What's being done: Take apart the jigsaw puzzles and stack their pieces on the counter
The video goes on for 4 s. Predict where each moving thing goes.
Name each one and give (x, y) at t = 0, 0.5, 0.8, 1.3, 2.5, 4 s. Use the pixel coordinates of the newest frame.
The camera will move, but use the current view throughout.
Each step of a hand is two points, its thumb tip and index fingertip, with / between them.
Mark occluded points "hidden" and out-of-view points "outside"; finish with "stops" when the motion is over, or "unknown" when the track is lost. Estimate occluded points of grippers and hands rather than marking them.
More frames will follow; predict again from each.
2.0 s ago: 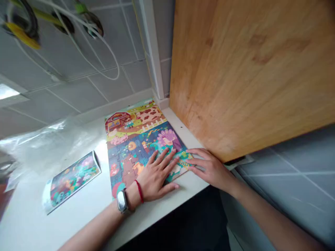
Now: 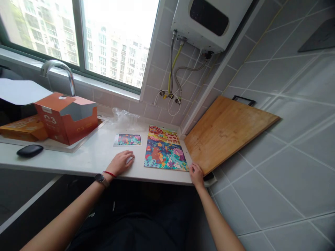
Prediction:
blue forest jigsaw puzzle: (165, 155) (165, 155) (165, 155) (164, 153) (156, 158) (131, 155)
left hand: (134, 159)/(134, 158) (134, 159)/(135, 158) (150, 163)/(151, 153) (166, 163)/(166, 151) unknown
right hand: (191, 165)/(188, 166) (190, 166)/(187, 166) (185, 163)/(186, 159) (169, 155)/(172, 150) (168, 156)/(173, 152) (142, 152)/(148, 146)

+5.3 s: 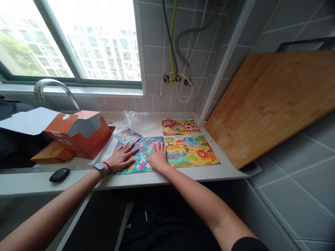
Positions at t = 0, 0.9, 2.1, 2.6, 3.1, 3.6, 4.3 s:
small picture booklet: (128, 136) (128, 136) (128, 136) (128, 136) (128, 136) (135, 132) (141, 130)
right hand: (146, 152)/(155, 144) (149, 153)/(155, 144) (164, 147)/(160, 147) (162, 144)/(160, 142) (158, 143)/(158, 139) stops

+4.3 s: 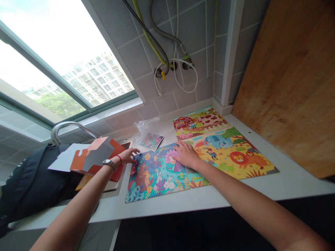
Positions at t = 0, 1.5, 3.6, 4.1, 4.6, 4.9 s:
left hand: (137, 162)/(139, 153) (133, 165)/(137, 155) (135, 167)/(137, 156) (134, 165)/(136, 155) (136, 161)/(138, 154) (144, 146)/(149, 137)

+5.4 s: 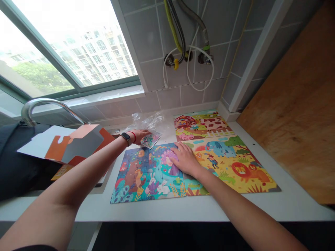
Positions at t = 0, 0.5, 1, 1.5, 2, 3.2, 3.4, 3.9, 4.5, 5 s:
left hand: (141, 144)/(152, 134) (143, 140)/(151, 134) (150, 135)/(152, 130) (129, 147)/(127, 143) unknown
right hand: (170, 157)/(171, 150) (170, 157)/(170, 149) (170, 158)/(170, 150) (170, 158)/(170, 150) (171, 160)/(171, 151) (259, 162)/(251, 153) (248, 152)/(242, 147) (202, 143)/(198, 144) (204, 141)/(200, 140) (202, 144)/(198, 144)

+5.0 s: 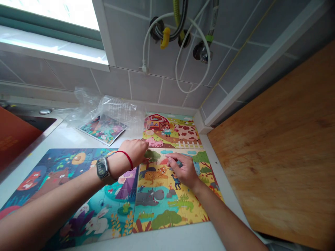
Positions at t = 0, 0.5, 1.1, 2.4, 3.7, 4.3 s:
left hand: (144, 160)/(145, 149) (144, 161)/(141, 150) (144, 160)/(141, 149) (145, 160)/(142, 148) (147, 160)/(145, 147) (144, 153)/(144, 147)
right hand: (170, 159)/(165, 157) (168, 161)/(163, 159) (166, 161)/(162, 160) (164, 162)/(160, 163) stops

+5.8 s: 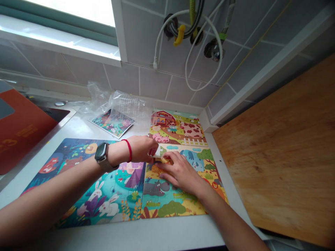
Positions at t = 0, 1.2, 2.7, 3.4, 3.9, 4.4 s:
green tree corner puzzle piece: (156, 155) (155, 157) (155, 158) (156, 162) (157, 166) (152, 179)
left hand: (151, 161)/(152, 156) (149, 159)/(152, 156) (153, 167)/(155, 153) (154, 165)/(152, 163) (154, 166)/(151, 165) (150, 179)/(150, 177)
right hand: (161, 175)/(157, 165) (166, 168)/(163, 167) (166, 171)/(163, 169) (161, 179)/(162, 167) (158, 180)/(162, 165) (160, 174)/(162, 165)

